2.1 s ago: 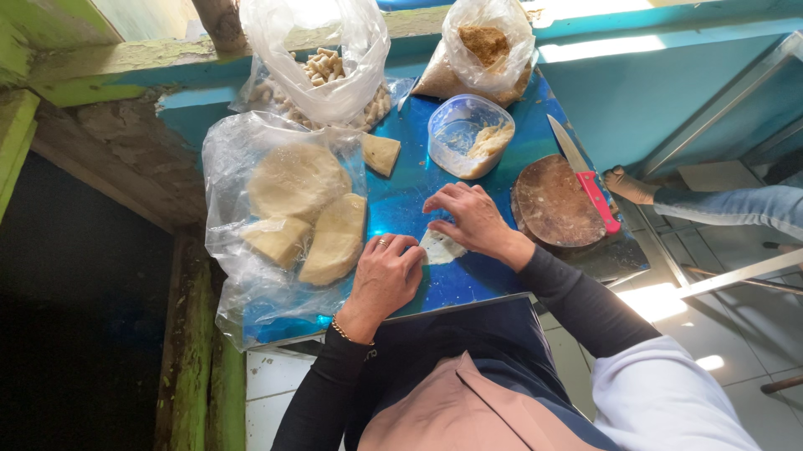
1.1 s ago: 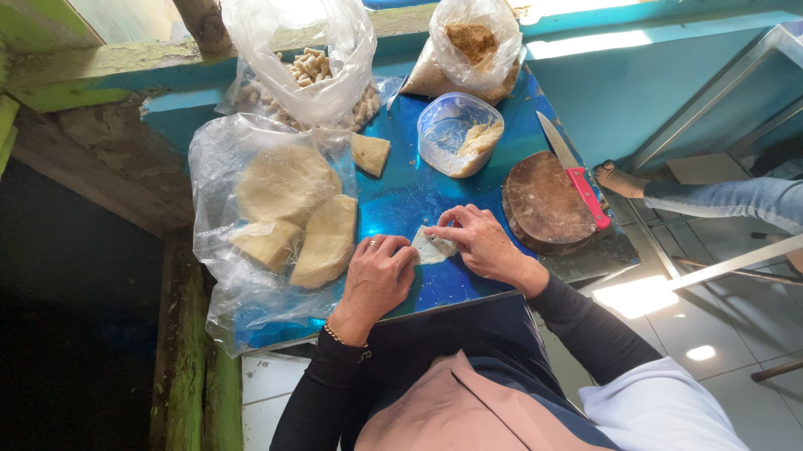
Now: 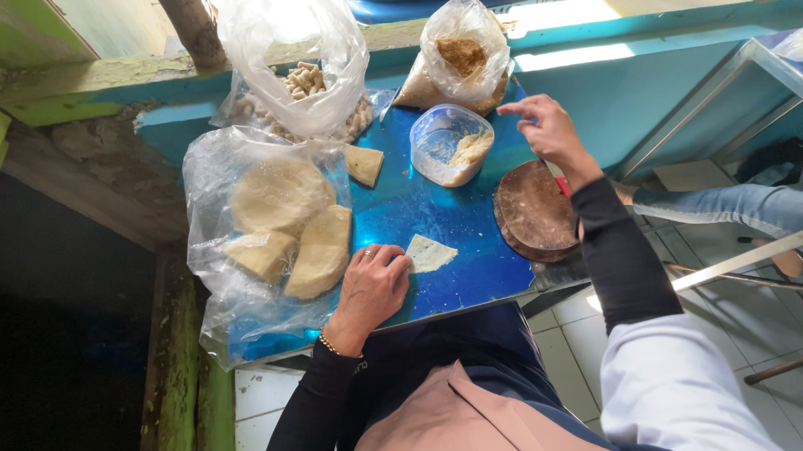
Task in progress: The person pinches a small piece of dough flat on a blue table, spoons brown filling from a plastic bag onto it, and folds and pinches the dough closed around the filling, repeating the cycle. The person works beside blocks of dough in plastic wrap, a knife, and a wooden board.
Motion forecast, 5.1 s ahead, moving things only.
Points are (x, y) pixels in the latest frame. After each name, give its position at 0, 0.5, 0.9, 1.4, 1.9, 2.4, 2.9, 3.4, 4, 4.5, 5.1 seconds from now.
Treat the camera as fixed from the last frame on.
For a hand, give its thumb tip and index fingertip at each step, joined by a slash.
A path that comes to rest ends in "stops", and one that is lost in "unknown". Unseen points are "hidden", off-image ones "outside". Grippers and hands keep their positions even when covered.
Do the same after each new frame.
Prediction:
small white plastic spoon: hidden hidden (466, 77) (479, 60) (486, 57) (464, 153) (441, 238) (443, 239) (482, 95) (475, 51) (483, 71)
left hand: (403, 272)/(405, 266) (401, 268)/(405, 257) (400, 262)/(402, 249) (399, 260)/(400, 248) (399, 259)/(401, 248) (394, 255)/(397, 244) (412, 269)/(425, 243) (411, 271)/(425, 253) (404, 265)/(407, 250) (403, 263)/(396, 261) (409, 263)/(400, 261)
right hand: (522, 125)/(501, 110) (515, 119)/(496, 121) (470, 80)/(472, 77) (502, 45)/(495, 49) (512, 52)/(506, 55) (492, 141)/(484, 146) (462, 228)/(455, 223) (472, 231)/(461, 225) (519, 98)/(510, 96) (475, 57)/(474, 40) (451, 252)/(455, 246)

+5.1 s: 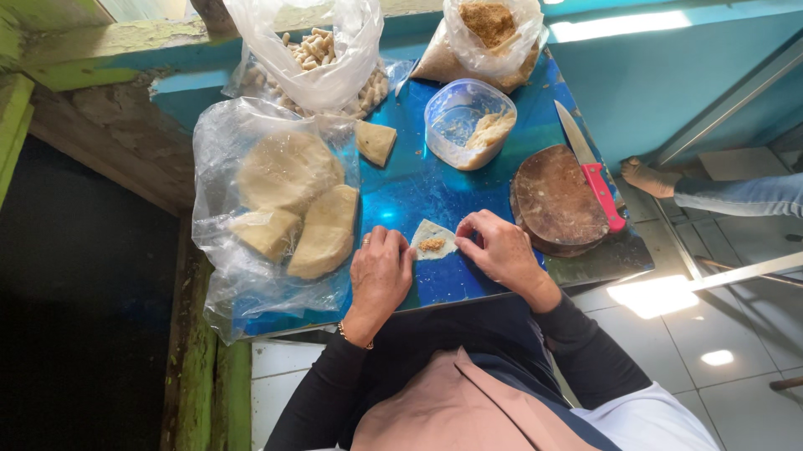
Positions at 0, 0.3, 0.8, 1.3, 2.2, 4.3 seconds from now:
left hand: (412, 251)/(403, 248) (417, 246)/(409, 243) (426, 257)/(426, 251) (423, 240)/(421, 234) (423, 233)/(414, 229) (402, 211)/(401, 223)
right hand: (457, 242)/(462, 235) (447, 239)/(450, 225) (439, 260)/(435, 245) (430, 245)/(435, 235) (430, 247)/(432, 236) outside

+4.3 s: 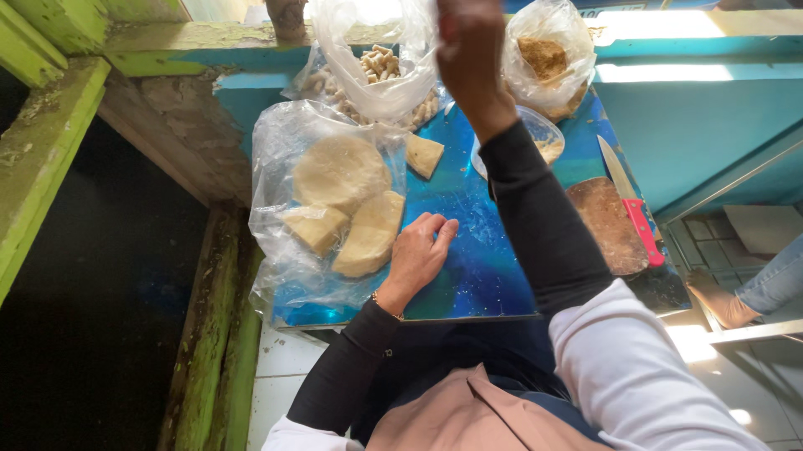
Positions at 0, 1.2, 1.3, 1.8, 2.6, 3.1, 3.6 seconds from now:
thin triangular dough wrapper: hidden (418, 150) (419, 152) (418, 152) (423, 145) (434, 148) (467, 186)
left hand: (454, 221)/(448, 233) (432, 189)/(427, 172) (431, 195)/(428, 183) (426, 193)/(427, 189) (432, 190)/(432, 152) (435, 187)/(435, 161) (452, 182)/(457, 156)
right hand: (444, 9)/outside (425, 148)/(427, 145) (422, 151)/(425, 147) (422, 154)/(427, 151) (436, 143)/(438, 142) (446, 135)/(450, 128) (475, 163)/(467, 173)

